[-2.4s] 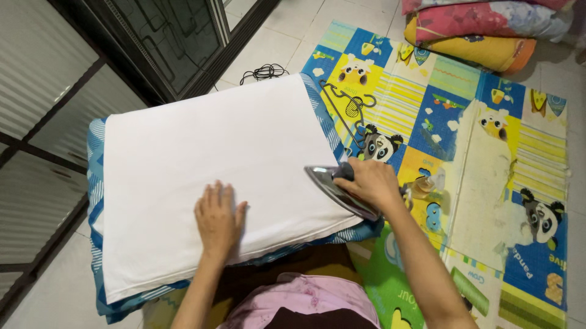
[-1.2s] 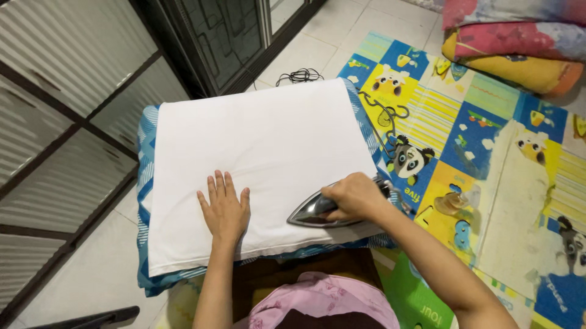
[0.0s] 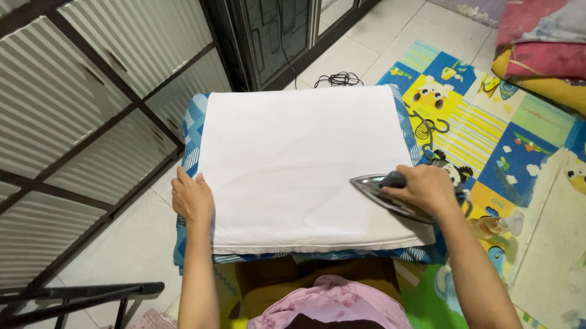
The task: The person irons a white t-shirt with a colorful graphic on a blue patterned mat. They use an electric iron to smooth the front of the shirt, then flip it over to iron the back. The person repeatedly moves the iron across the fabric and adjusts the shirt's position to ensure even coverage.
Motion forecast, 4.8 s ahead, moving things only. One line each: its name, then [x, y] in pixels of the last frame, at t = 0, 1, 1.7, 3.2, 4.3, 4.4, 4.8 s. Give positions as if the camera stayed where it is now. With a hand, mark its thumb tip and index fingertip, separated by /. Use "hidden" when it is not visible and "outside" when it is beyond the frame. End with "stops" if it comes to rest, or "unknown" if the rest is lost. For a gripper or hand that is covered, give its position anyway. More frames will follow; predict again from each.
electric iron: [396, 195] [360, 201] [361, 176] [441, 170] [469, 189] [470, 191] [463, 190]
left hand: [200, 175]/[177, 168] [263, 144]/[266, 145] [195, 187]/[193, 196] [185, 188]/[180, 196] [333, 182]/[318, 156] [320, 181]/[304, 157] [228, 192]/[203, 178]
right hand: [383, 191]/[404, 182] [345, 205]/[360, 191] [356, 172]/[375, 163] [428, 151]/[446, 152] [449, 205]/[460, 207] [449, 208]/[464, 207] [443, 214]/[443, 216]

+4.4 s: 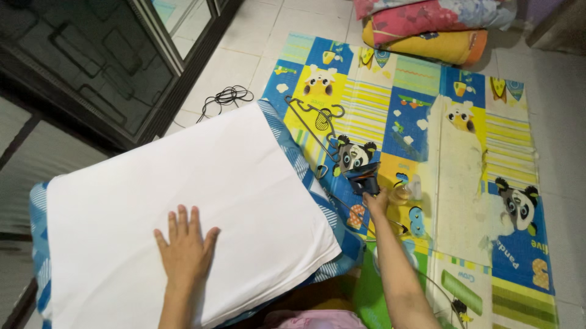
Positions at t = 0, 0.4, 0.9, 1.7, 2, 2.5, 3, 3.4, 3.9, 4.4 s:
white t-shirt: [188, 219] [188, 219] [192, 230] [101, 117] [172, 189] [180, 209] [169, 225] stops
left hand: [218, 228]/[193, 208] [113, 287]/[75, 285] outside outside [48, 272]/[56, 273] [71, 303]/[71, 309] [185, 298]/[184, 272] [189, 271]/[189, 258] [242, 259]/[223, 238] [279, 234]/[265, 204]
right hand: [363, 189]/[375, 183] [356, 201]/[358, 203] [334, 225]/[339, 226] [313, 38]/[311, 41] [319, 154]/[323, 151] [325, 188]/[331, 181] [260, 267]/[242, 249] [242, 241]/[237, 237] [305, 217]/[291, 207] [357, 204]/[351, 189]

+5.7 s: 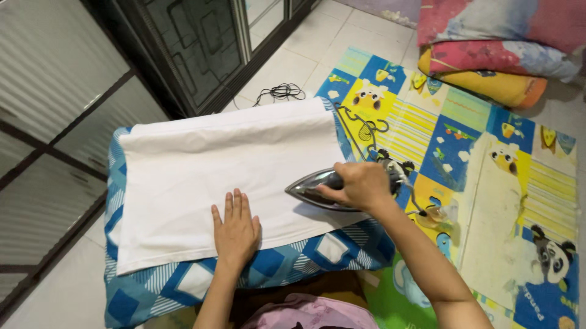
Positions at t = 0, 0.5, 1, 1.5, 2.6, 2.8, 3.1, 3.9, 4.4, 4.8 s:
electric iron: [337, 189] [332, 214] [336, 218] [342, 184] [322, 215] [329, 180] [281, 195] [244, 202] [265, 192] [214, 204]
left hand: [256, 219]/[243, 194] [250, 221]/[236, 195] [249, 222]/[235, 196] [247, 220]/[234, 196] [241, 226]/[228, 200] [236, 227]/[222, 202] [234, 227]/[217, 201] [134, 207]/[137, 218] [142, 217]/[148, 219] [136, 221]/[134, 232]
right hand: [318, 188]/[343, 179] [321, 225]/[339, 210] [325, 228]/[340, 212] [325, 182]/[344, 172] [308, 225]/[324, 209] [313, 180]/[332, 168] [264, 199]/[281, 183] [227, 208]/[244, 191] [245, 192]/[263, 179] [192, 209]/[211, 193]

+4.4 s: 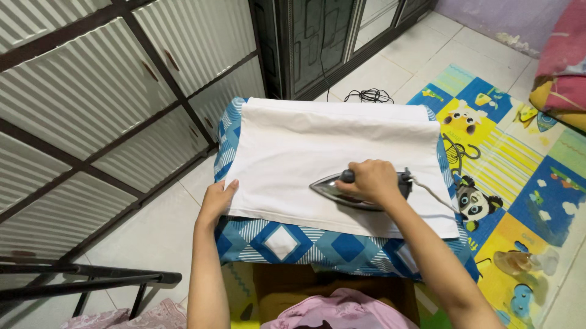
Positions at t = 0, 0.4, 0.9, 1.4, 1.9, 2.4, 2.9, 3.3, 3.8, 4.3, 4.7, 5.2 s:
electric iron: [357, 189] [307, 186] [301, 189] [253, 195] [252, 207] [267, 212] [282, 195] [319, 198] [338, 221] [331, 225] [376, 231] [400, 206]
left hand: [236, 179]/[238, 183] [231, 182]/[225, 190] [224, 180]/[224, 191] [172, 199]/[185, 196] [152, 211]/[161, 204] [147, 216]/[156, 208] [193, 190]/[196, 190] [222, 184]/[219, 198] [227, 186]/[219, 198] [228, 186]/[219, 199] [229, 187]/[216, 193] [310, 207]/[294, 182]
right hand: [336, 184]/[354, 176] [284, 185]/[303, 175] [280, 195]/[297, 183] [229, 196]/[244, 183] [225, 207]/[241, 197] [240, 213]/[261, 204] [257, 199]/[275, 185] [296, 200]/[315, 190] [313, 222]/[336, 216] [308, 222]/[329, 215] [352, 233]/[374, 224] [377, 200]/[396, 193]

